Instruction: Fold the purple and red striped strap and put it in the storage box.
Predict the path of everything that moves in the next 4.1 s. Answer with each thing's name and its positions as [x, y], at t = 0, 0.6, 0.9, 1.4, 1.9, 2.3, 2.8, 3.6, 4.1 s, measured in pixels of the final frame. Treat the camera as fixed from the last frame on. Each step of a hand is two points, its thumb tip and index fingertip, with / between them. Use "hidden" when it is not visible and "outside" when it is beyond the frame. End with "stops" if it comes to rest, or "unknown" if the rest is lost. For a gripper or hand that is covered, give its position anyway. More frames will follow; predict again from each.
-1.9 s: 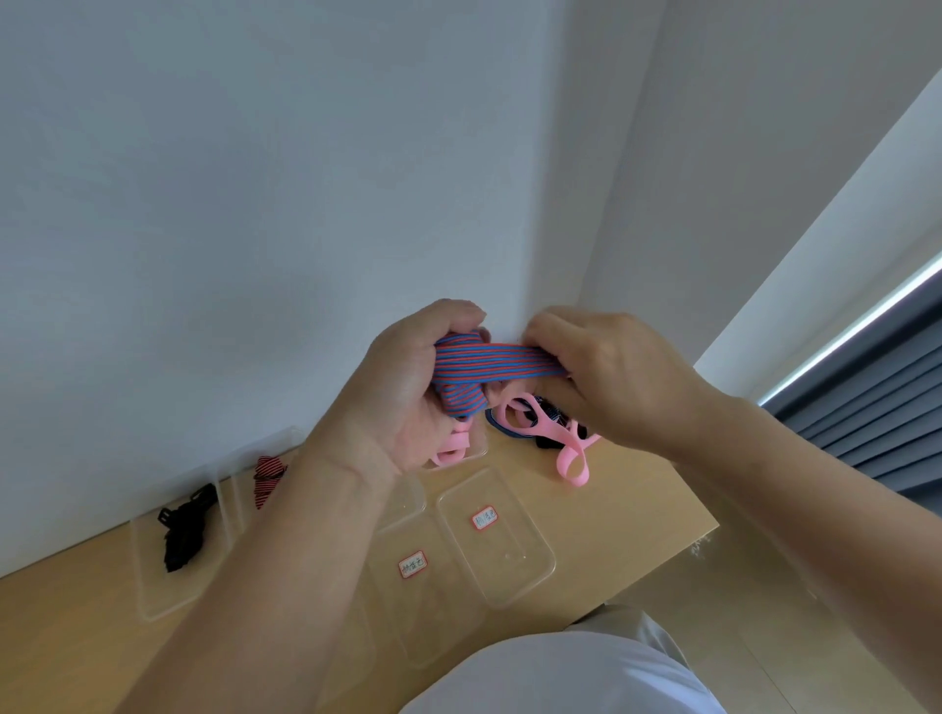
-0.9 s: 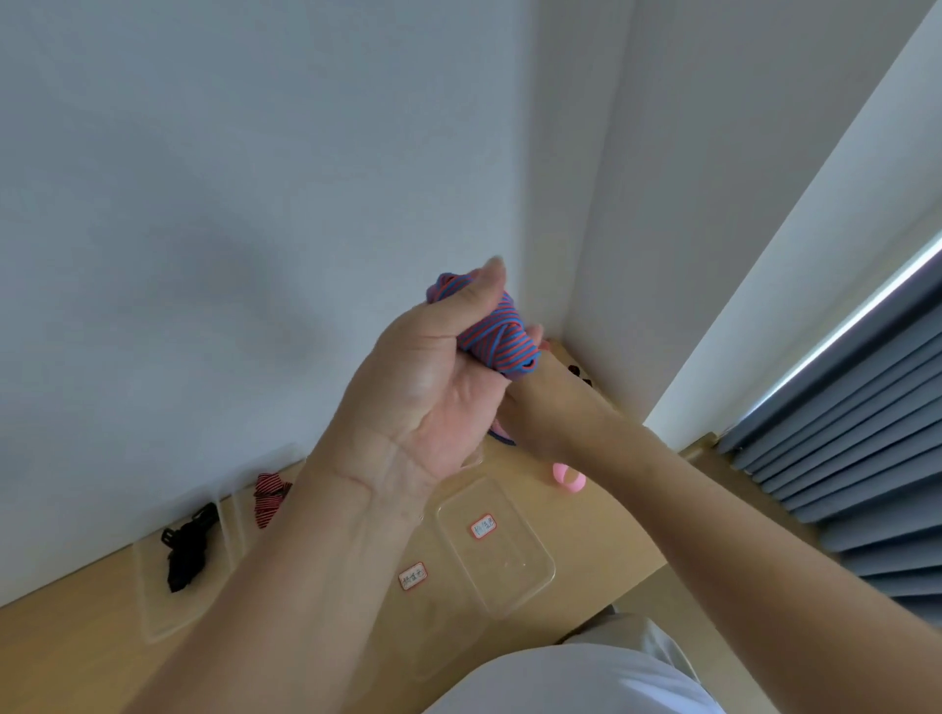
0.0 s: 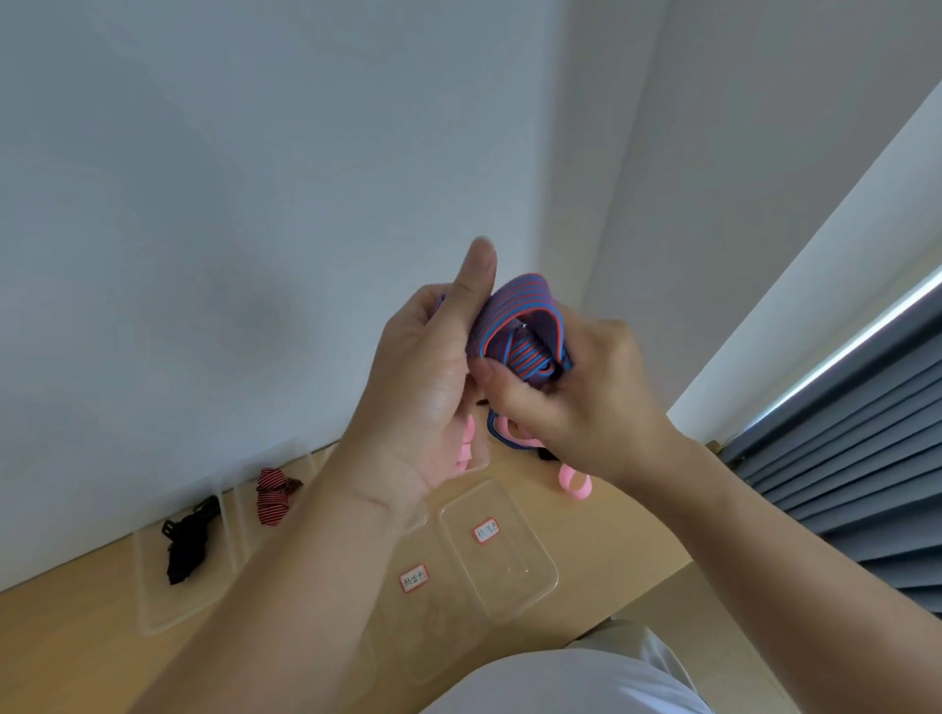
purple and red striped strap with black hook: [518, 331] [484, 360] [464, 375] [421, 299] [462, 340] [511, 371] [508, 390] [470, 367] [527, 417]
left hand: [496, 239]/[502, 299] [481, 288]/[486, 338] [496, 296]/[452, 360] [395, 247]/[388, 287] [492, 306]/[462, 332] [526, 380]/[534, 365] [541, 436]/[535, 367] [483, 388]/[463, 337] [545, 455]/[548, 393]
right hand: [484, 351]/[497, 349] [539, 288]/[535, 322] [551, 279]/[570, 333] [404, 483]/[448, 541] [511, 320]/[537, 430] [536, 299]/[561, 372] [522, 299]/[547, 381] [557, 311]/[562, 324] [586, 206]/[610, 273]

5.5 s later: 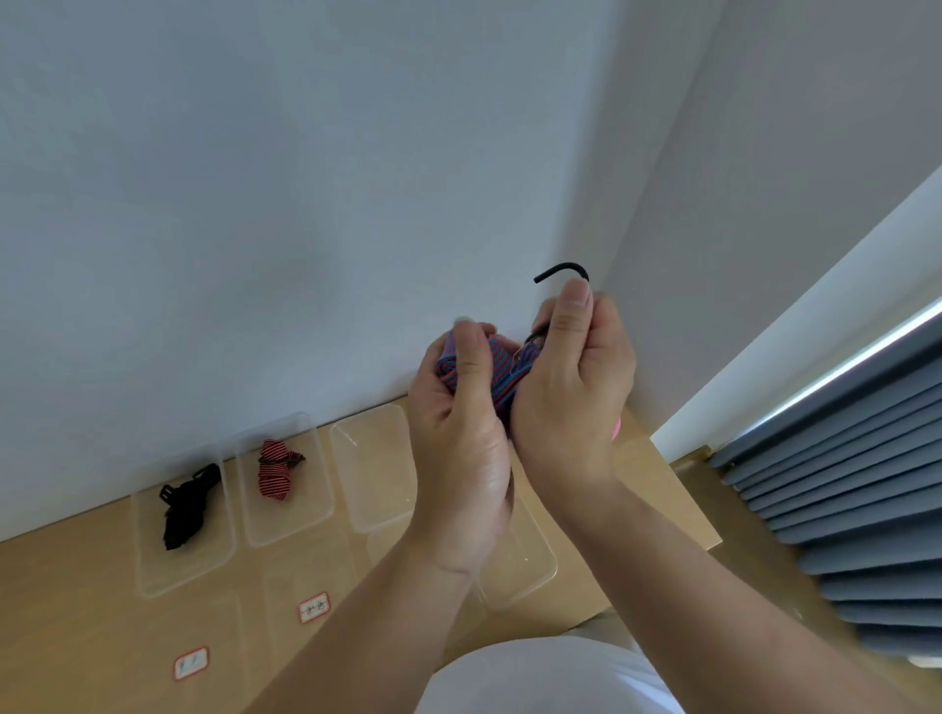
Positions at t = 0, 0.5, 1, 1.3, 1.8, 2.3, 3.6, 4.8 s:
purple and red striped strap with black hook: [497, 368] [536, 358] [527, 301] [489, 285] [554, 316] [602, 277] [786, 227] [789, 251]
left hand: [472, 314]/[510, 339] [570, 296]/[587, 354] [583, 249]/[557, 271] [554, 282]/[521, 285] [570, 380]/[592, 296] [621, 337]/[676, 228] [891, 215]/[781, 168] [833, 240]/[799, 223]
right hand: [583, 277]/[543, 335] [624, 267]/[581, 325] [648, 230]/[599, 280] [637, 232]/[590, 270] [663, 229]/[604, 282] [681, 222]/[640, 279] [880, 207]/[807, 273] [817, 265]/[809, 315]

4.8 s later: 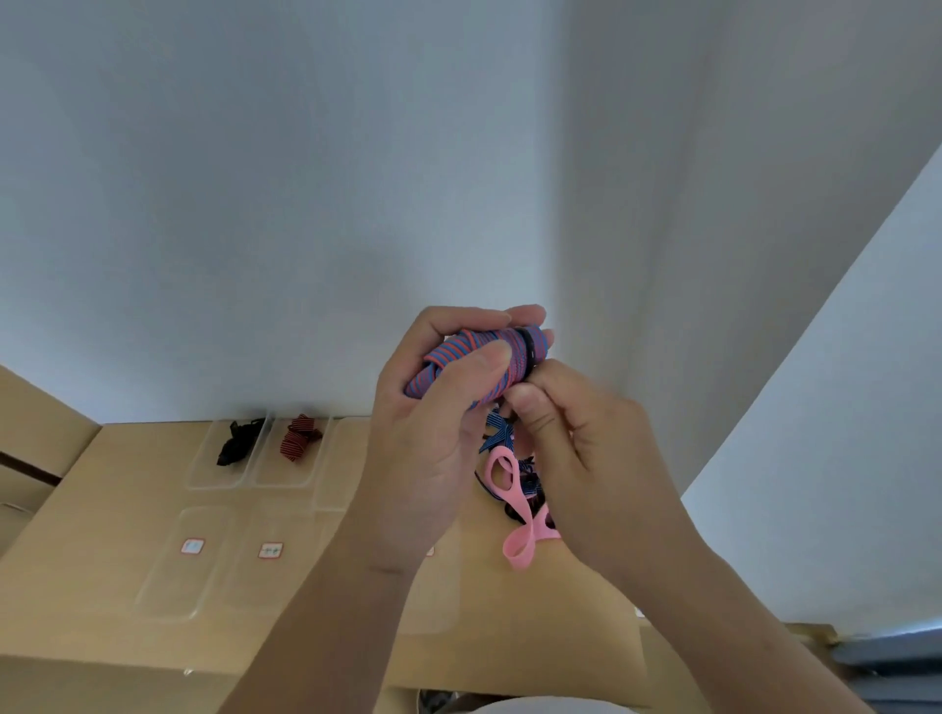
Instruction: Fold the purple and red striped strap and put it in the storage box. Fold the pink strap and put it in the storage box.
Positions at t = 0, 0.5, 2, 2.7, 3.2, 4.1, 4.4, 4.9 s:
purple and red striped strap with black hook: [474, 358] [484, 401] [278, 453] [310, 443] [308, 436] stops
left hand: [500, 356]/[506, 334] [462, 358]/[497, 393] [245, 435]/[267, 430] [291, 450]/[307, 422] [284, 464]/[299, 426] [347, 448]/[354, 420] [417, 477]/[420, 442] [488, 544]/[484, 516]
right hand: [514, 379]/[519, 429] [519, 413]/[505, 380] [247, 478]/[271, 430] [301, 460]/[316, 424] [291, 461]/[315, 428] [355, 428]/[387, 413] [458, 467]/[469, 464] [566, 527]/[552, 529]

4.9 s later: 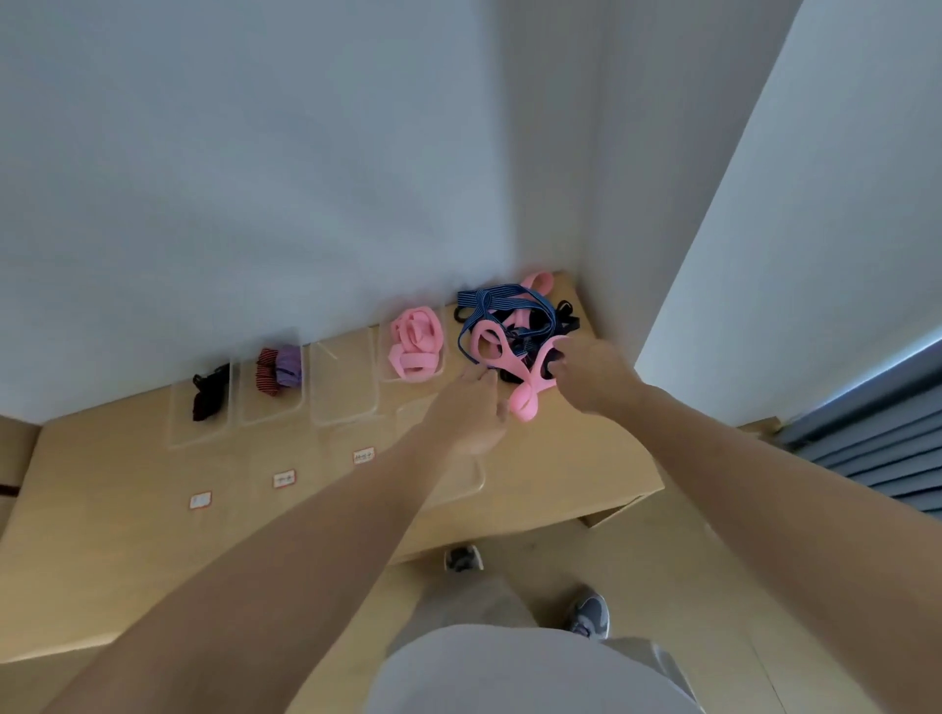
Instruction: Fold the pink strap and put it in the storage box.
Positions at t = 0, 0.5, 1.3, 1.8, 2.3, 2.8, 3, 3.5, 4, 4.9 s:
pink strap with loop handles: [523, 371] [518, 371] [515, 370] [536, 310] [528, 214] [528, 240] [503, 198] [420, 177] [380, 149] [385, 159]
left hand: [498, 400]/[485, 381] [488, 357]/[494, 356] [490, 355]/[486, 373] [524, 297]/[524, 290] [530, 198]/[527, 180] [520, 140]/[506, 101] [455, 97]/[472, 58] [345, 56]/[364, 52] [296, 23]/[298, 1] [360, 170]/[350, 114]
right hand: [565, 363]/[552, 372] [536, 345]/[534, 352] [505, 353]/[502, 355] [528, 283]/[521, 278] [556, 191]/[541, 159] [556, 121]/[518, 108] [501, 70]/[467, 102] [391, 58]/[379, 46] [315, 7]/[322, 2] [323, 6]/[321, 5]

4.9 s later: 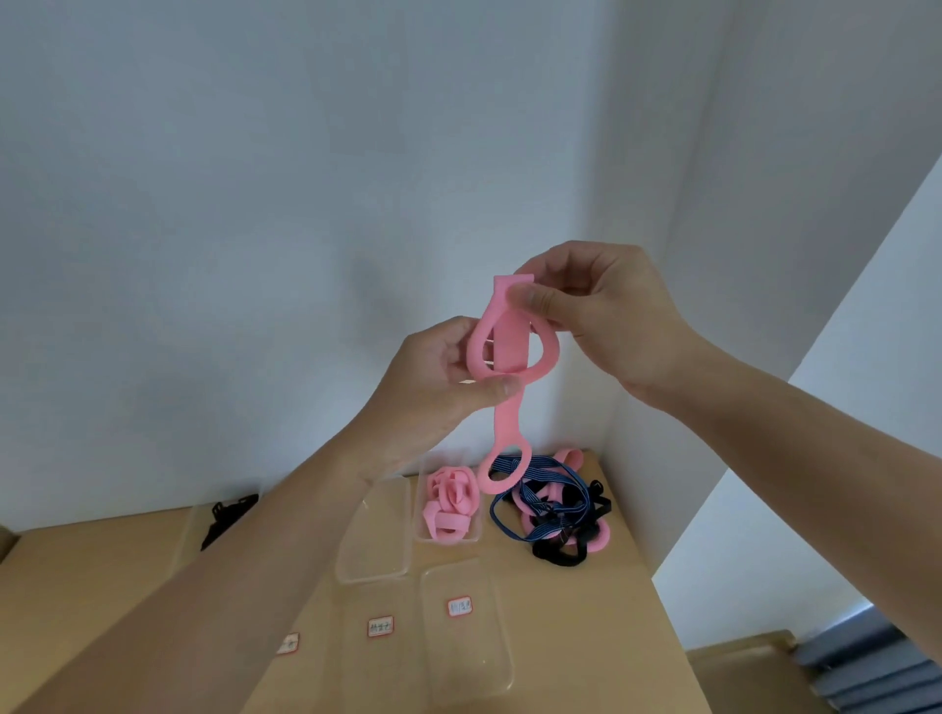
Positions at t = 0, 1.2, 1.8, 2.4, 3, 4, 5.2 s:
pink strap with loop handles: [509, 368] [531, 375] [532, 346] [517, 362] [534, 370] [509, 360] [517, 381]
left hand: [510, 384]/[507, 344] [534, 327]/[541, 345] [512, 309]/[543, 311] [518, 347]/[530, 316] [548, 375]/[549, 339] [512, 385]/[519, 358] [497, 392]/[518, 369]
right hand: [521, 291]/[519, 290] [553, 300]/[541, 298] [559, 360]/[545, 352] [562, 380]/[520, 358] [550, 352]/[566, 348] [555, 339]/[540, 338] [546, 352]/[530, 361]

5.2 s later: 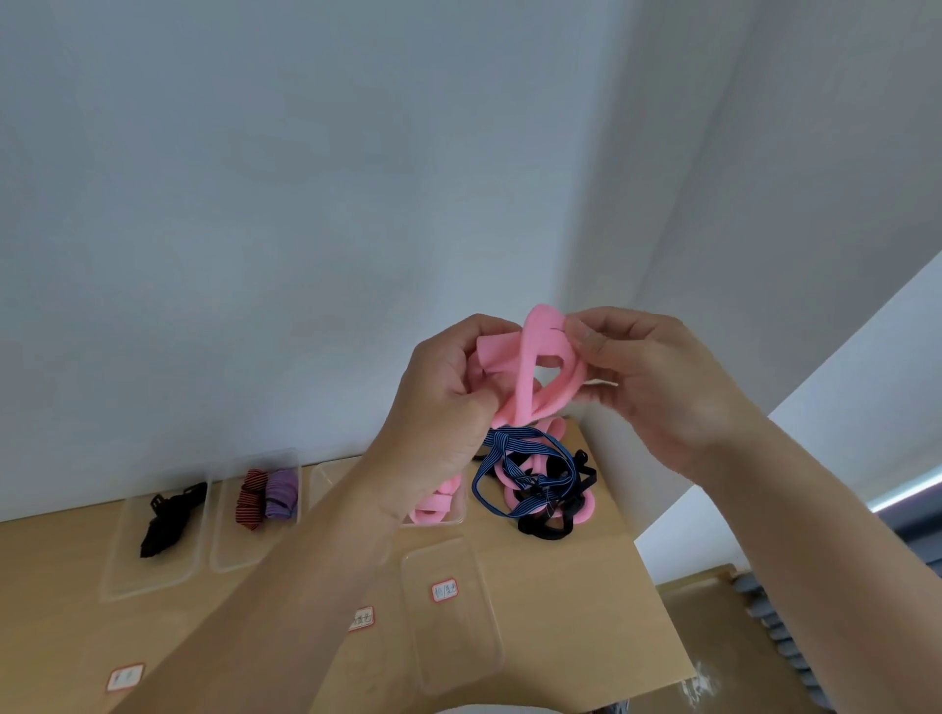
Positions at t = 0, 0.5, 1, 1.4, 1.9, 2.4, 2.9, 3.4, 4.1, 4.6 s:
pink strap with loop handles: [530, 365] [529, 383] [520, 396] [519, 405] [507, 408] [513, 427] [514, 413] [507, 411] [523, 438] [526, 441]
left hand: [505, 379]/[533, 352] [528, 401]/[548, 371] [527, 411]/[551, 378] [524, 436]/[544, 430] [518, 431]/[530, 407] [515, 454]/[540, 407] [521, 443]/[546, 411] [499, 435]/[539, 409] [495, 472]/[554, 434] [493, 480]/[540, 481]
right hand: [567, 330]/[546, 340] [555, 364]/[532, 365] [564, 398]/[531, 390] [572, 400]/[544, 380] [550, 428]/[531, 419] [549, 460]/[544, 472] [560, 416]/[560, 433] [555, 411]/[545, 420] [536, 416]/[534, 393] [543, 435]/[518, 415]

